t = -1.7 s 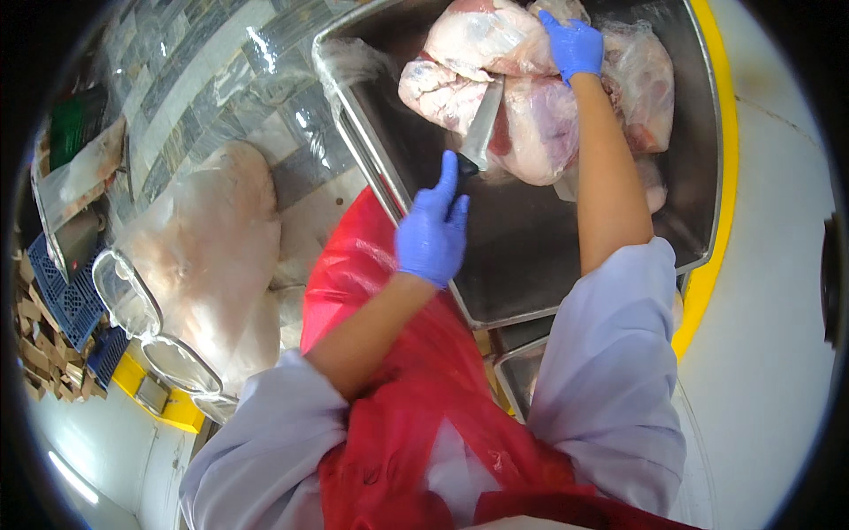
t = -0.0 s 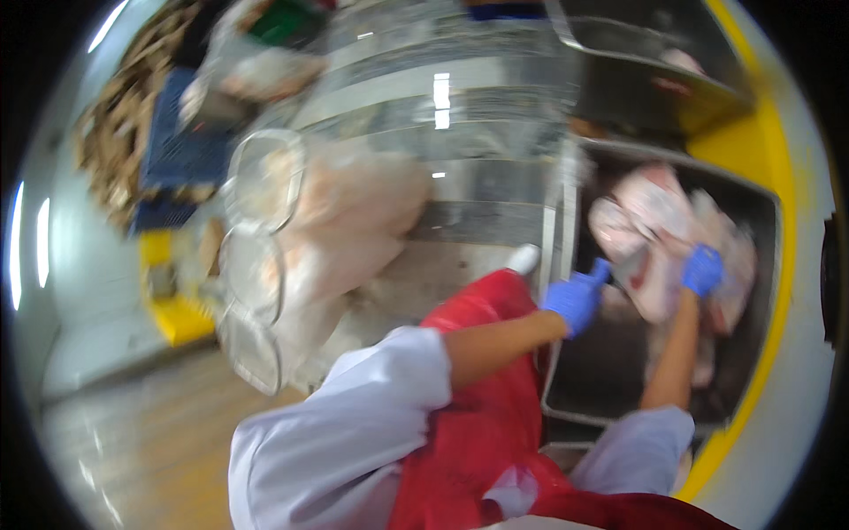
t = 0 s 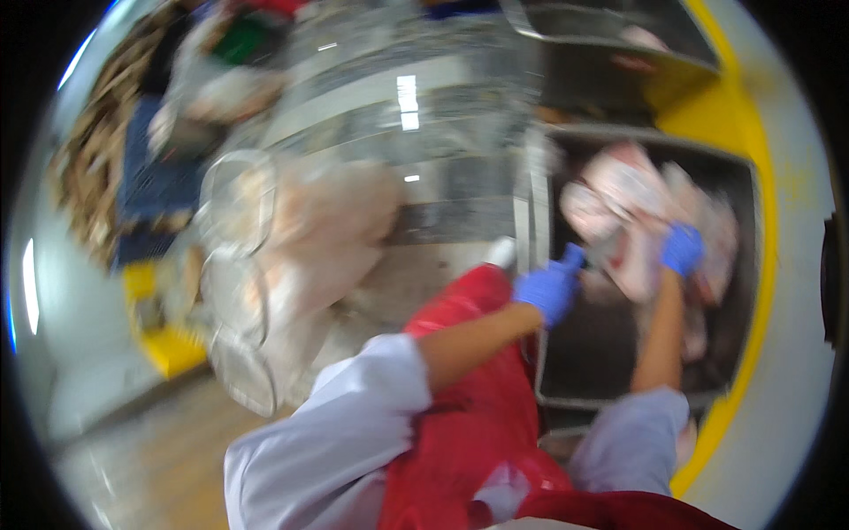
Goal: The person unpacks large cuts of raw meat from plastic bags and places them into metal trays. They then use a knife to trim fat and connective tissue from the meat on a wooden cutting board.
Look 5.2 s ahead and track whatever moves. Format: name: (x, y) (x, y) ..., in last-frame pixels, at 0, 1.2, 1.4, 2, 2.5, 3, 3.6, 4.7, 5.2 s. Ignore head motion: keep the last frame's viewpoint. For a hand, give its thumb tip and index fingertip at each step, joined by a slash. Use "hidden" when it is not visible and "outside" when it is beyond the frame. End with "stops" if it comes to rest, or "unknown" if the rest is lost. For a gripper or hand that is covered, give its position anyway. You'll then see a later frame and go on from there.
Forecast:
black-handled butcher knife: (597, 254) (591, 255) (592, 262) (587, 253) (590, 260) (595, 250) (611, 249) (585, 233) (570, 237)
large raw pork leg: (620, 219) (620, 215) (616, 214) (629, 217) (613, 219) (603, 211) (590, 209) (623, 208) (624, 224)
clear plastic meat wrapping: (681, 205) (669, 208) (670, 203) (675, 212) (669, 222) (655, 224) (656, 224) (674, 208) (673, 178)
left hand: (573, 280)/(571, 248) (571, 290)/(575, 257) (579, 297)/(579, 265) (554, 285)/(569, 247) (554, 289)/(573, 253) (570, 281)/(581, 251) (594, 282)/(596, 246) (548, 250)/(563, 222) (527, 250)/(545, 225)
right hand: (665, 223)/(672, 229) (685, 235)/(679, 245) (686, 232)/(680, 242) (679, 208)/(679, 214) (684, 189)/(681, 202) (682, 199)/(675, 204) (676, 216)/(673, 223) (647, 242)/(651, 248) (642, 214)/(655, 210)

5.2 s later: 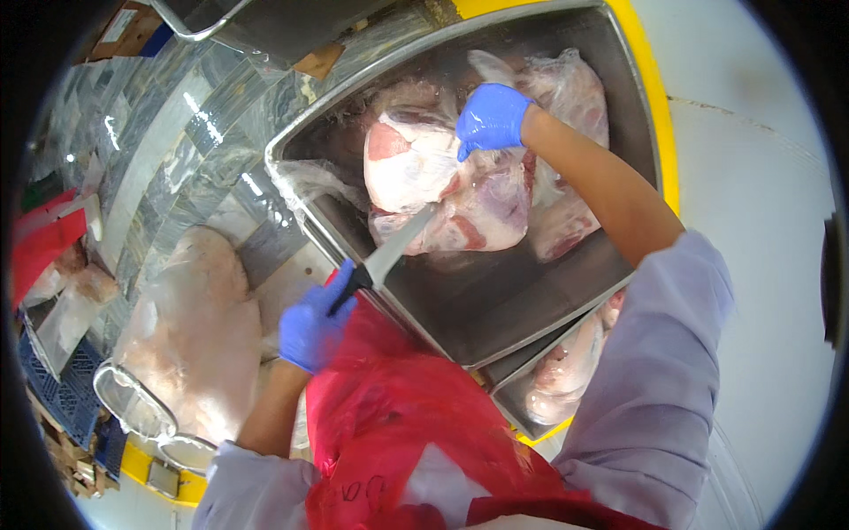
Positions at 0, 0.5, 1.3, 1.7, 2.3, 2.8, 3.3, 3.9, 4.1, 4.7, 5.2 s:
black-handled butcher knife: (386, 256) (429, 272) (408, 243) (409, 249) (404, 258) (393, 263) (445, 238) (444, 217) (444, 215) (484, 167) (444, 189)
large raw pork leg: (448, 183) (441, 191) (448, 198) (447, 200) (450, 201) (437, 196) (439, 171) (435, 173) (442, 173) (452, 181) (438, 182)
clear plastic meat wrapping: (494, 93) (474, 122) (496, 161) (515, 180) (495, 166) (457, 130) (497, 145) (484, 147) (492, 146) (543, 185) (521, 199)
left hand: (350, 304)/(351, 266) (427, 322)/(411, 291) (392, 279)/(383, 246) (391, 286)/(378, 256) (389, 298)/(378, 269) (370, 310)/(363, 272) (420, 281)/(422, 240) (421, 246)/(429, 211) (421, 243)/(426, 208) (478, 156)/(461, 155) (423, 199)/(420, 175)
right hand: (466, 161)/(482, 142) (442, 146)/(457, 132) (483, 165)/(504, 153) (507, 207)/(521, 202) (473, 162)/(465, 164) (402, 98)/(402, 97) (489, 79)/(487, 78) (475, 81)/(476, 78) (483, 79)/(485, 77) (520, 198)/(521, 197) (463, 211)/(486, 224)

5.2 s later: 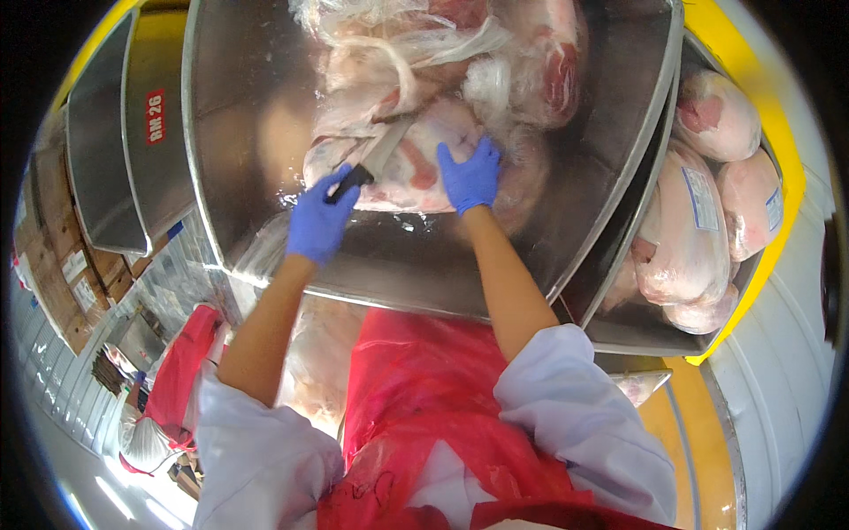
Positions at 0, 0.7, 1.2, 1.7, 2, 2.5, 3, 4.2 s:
black-handled butcher knife: (375, 159) (360, 142) (314, 245) (330, 266) (340, 272) (368, 292) (346, 219) (392, 165)
large raw pork leg: (394, 143) (400, 243) (315, 249) (309, 216) (280, 242) (350, 214) (379, 154) (403, 144)
clear plastic meat wrapping: (478, 77) (478, 77) (448, 106) (478, 87) (463, 88) (448, 100) (478, 78) (499, 70)
left hand: (357, 189)/(346, 168) (331, 152)/(327, 138) (292, 291)/(285, 265) (320, 314)/(310, 290) (334, 322)/(323, 299) (359, 339)/(344, 309) (341, 266)/(326, 235) (393, 206)/(376, 188)
right hand: (439, 147)/(486, 136) (406, 189)/(454, 163) (416, 146)/(445, 142) (449, 145)/(452, 130) (425, 158)/(442, 149) (426, 156)/(449, 128) (395, 69)/(420, 47) (397, 37)/(406, 33)

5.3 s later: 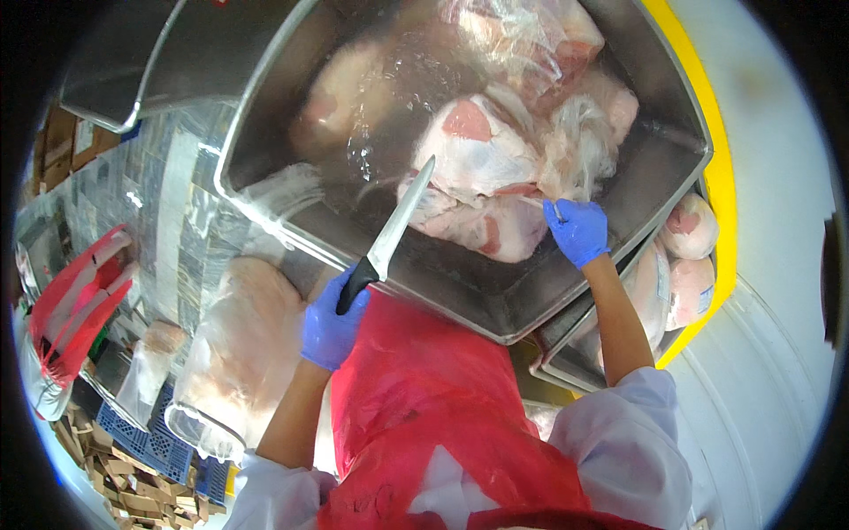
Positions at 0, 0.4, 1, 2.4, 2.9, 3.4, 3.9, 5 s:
black-handled butcher knife: (389, 241) (354, 273) (368, 252) (710, 450) (684, 344) (692, 377) stops
large raw pork leg: (480, 182) (475, 189) (467, 168) (444, 168) (444, 168) (444, 168) (441, 170) (436, 192)
clear plastic meat wrapping: (577, 152) (580, 159) (574, 191) (574, 191) (574, 191) (574, 191) (569, 167) (539, 185)
left hand: (364, 293)/(351, 272) (367, 302)/(349, 297) (362, 340)/(338, 329) (742, 443)/(739, 437) (718, 345)/(718, 341) (701, 322)/(709, 294) (388, 121)/(366, 114) (405, 123)/(417, 126)
right hand: (546, 206)/(560, 218) (531, 207)/(541, 203) (505, 210)/(514, 209) (480, 338)/(471, 334) (475, 346)/(469, 342) (502, 338)/(494, 344) (477, 201)/(530, 198) (523, 213)/(503, 204)

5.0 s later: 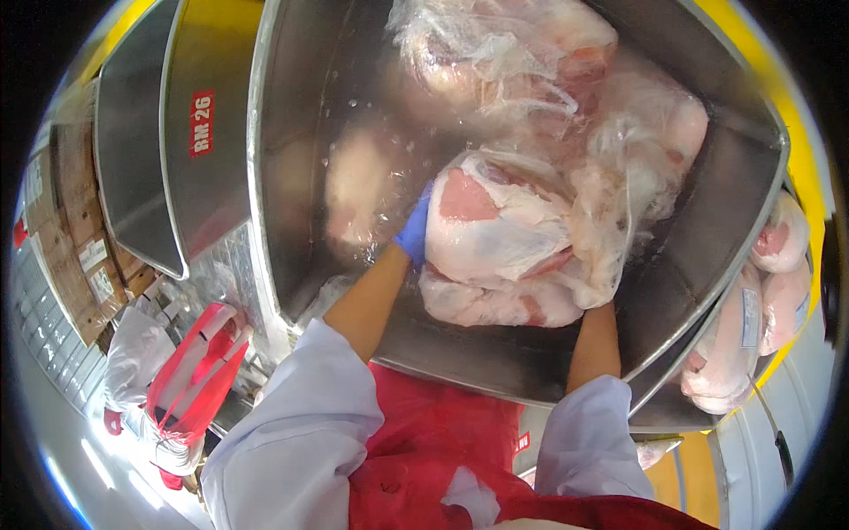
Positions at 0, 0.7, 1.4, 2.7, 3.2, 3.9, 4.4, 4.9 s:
large raw pork leg: (504, 241) (489, 356) (394, 416) (178, 437) (170, 488) stops
clear plastic meat wrapping: (604, 219) (606, 310) (470, 345) (203, 337) (163, 418) (211, 444) (444, 460) (444, 460)
left hand: (441, 188)/(457, 183) (360, 319)/(374, 289) (268, 411)/(278, 386) (91, 443)/(56, 386) (137, 497)/(101, 475) unknown
right hand: (605, 236)/(583, 229) (649, 352)/(617, 317) (608, 345)/(552, 279) (241, 421)/(222, 398) (220, 485)/(203, 433) (485, 478)/(472, 459) (533, 485)/(531, 475) (546, 489)/(547, 486)

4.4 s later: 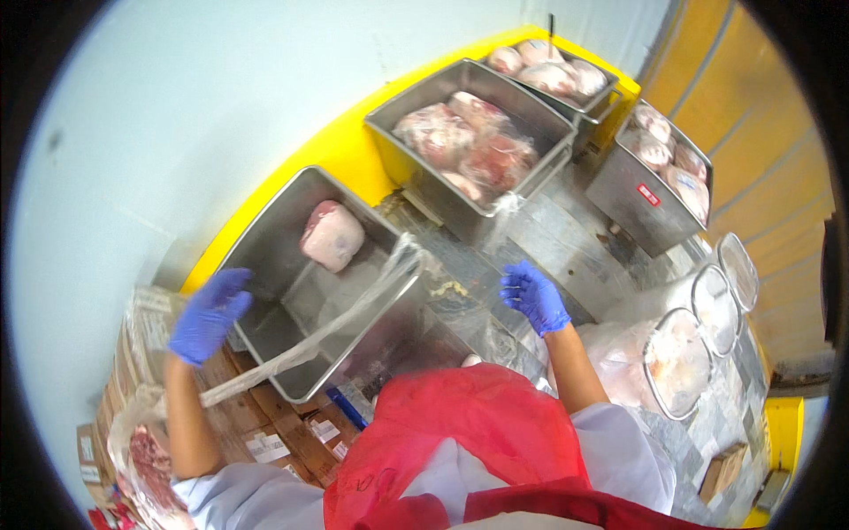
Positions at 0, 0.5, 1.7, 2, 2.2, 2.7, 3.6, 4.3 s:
black-handled butcher knife: (550, 34) (550, 34) (575, 19) outside (522, 32) (468, 339) (277, 496) outside
large raw pork leg: (153, 466) (153, 466) (153, 466) (153, 466) (153, 466) (153, 466) (153, 466) (181, 494)
clear plastic meat wrapping: (279, 364) (279, 364) (279, 364) (279, 364) (279, 364) (279, 364) (279, 364) (199, 405)
left hand: (246, 301)/(244, 277) (430, 318)/(423, 318) (579, 251)/(578, 264) (570, 233)/(566, 244) (546, 200)/(543, 205) (485, 348)/(490, 324) (294, 517)/(292, 523) outside
right hand: (528, 261)/(509, 269) (629, 223)/(619, 223) outside/(573, 3) outside (516, 38)/(520, 38) (546, 341)/(537, 326) (172, 405)/(155, 399) (164, 471)/(147, 465)

